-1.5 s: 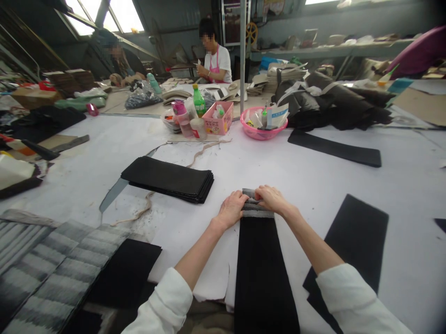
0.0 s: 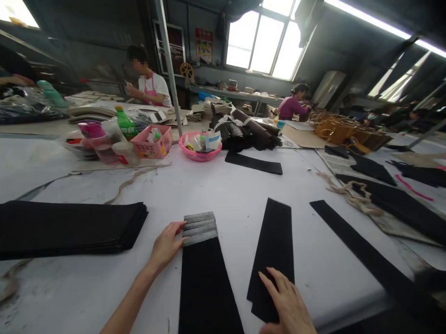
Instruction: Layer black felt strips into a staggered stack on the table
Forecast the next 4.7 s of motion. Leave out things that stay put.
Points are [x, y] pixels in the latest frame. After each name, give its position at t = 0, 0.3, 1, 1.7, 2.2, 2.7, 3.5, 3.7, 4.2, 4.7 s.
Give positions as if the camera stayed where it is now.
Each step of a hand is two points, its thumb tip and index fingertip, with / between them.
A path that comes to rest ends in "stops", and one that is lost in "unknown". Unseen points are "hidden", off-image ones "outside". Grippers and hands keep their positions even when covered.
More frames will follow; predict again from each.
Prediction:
black felt strip: [274, 255] [270, 269] [214, 329] [198, 320] [196, 308] [196, 300] [197, 295] [198, 292] stops
left hand: [185, 235]/[187, 224] [179, 234]/[182, 227] [216, 318]/[217, 293] [192, 290]/[195, 292] [186, 265]/[184, 280] [184, 262]/[181, 280] [185, 260]/[182, 278] stops
right hand: [269, 322]/[260, 273] outside/[258, 307] [256, 333]/[241, 325] [215, 255]/[213, 261] [213, 250]/[220, 259] [214, 244]/[220, 252] [215, 243]/[219, 251] stops

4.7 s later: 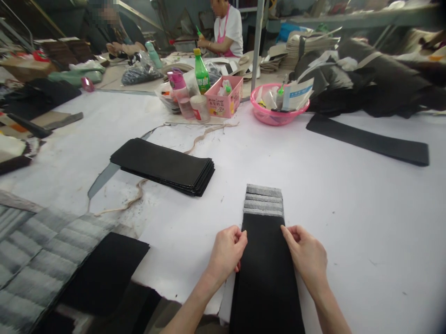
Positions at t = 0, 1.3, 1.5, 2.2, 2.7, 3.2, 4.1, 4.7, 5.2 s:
black felt strip: [266, 278] [265, 281] [266, 283] [267, 287] [267, 287] [266, 290] [266, 288] [266, 286] [265, 285]
left hand: [248, 231]/[243, 245] [248, 232]/[243, 246] [248, 232]/[243, 246] [244, 233]/[247, 221] [249, 228]/[258, 214] [248, 230]/[258, 214] [250, 220]/[248, 223] [250, 216]/[255, 213] [251, 216]/[255, 213]
right hand: [284, 226]/[285, 237] [284, 227]/[286, 238] [284, 228]/[287, 239] [285, 229]/[278, 218] [284, 234]/[274, 217] [276, 231]/[265, 214] [268, 216]/[268, 214] stops

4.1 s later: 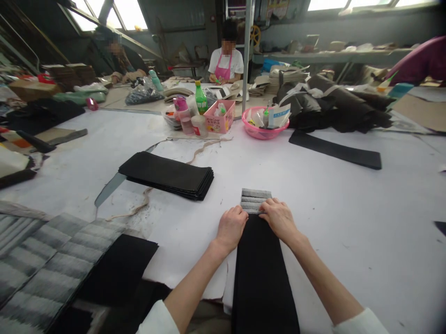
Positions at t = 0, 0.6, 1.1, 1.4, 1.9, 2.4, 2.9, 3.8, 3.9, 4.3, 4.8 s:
left hand: [246, 217]/[245, 220] [246, 214]/[250, 211] [247, 214]/[251, 212] [247, 214]/[250, 213] [249, 214]/[252, 212] [252, 216]/[253, 215] stops

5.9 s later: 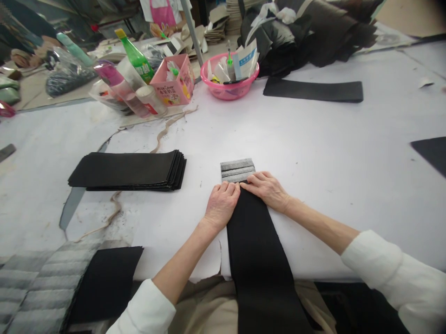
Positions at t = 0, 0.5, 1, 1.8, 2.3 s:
left hand: [235, 195]/[239, 185] [231, 196]/[235, 187] [229, 197]/[233, 188] [223, 200]/[229, 191] [219, 202]/[228, 194]
right hand: [248, 190]/[241, 185] [249, 188]/[244, 185] [253, 187]/[245, 185] [259, 187]/[251, 185] [263, 187]/[257, 185]

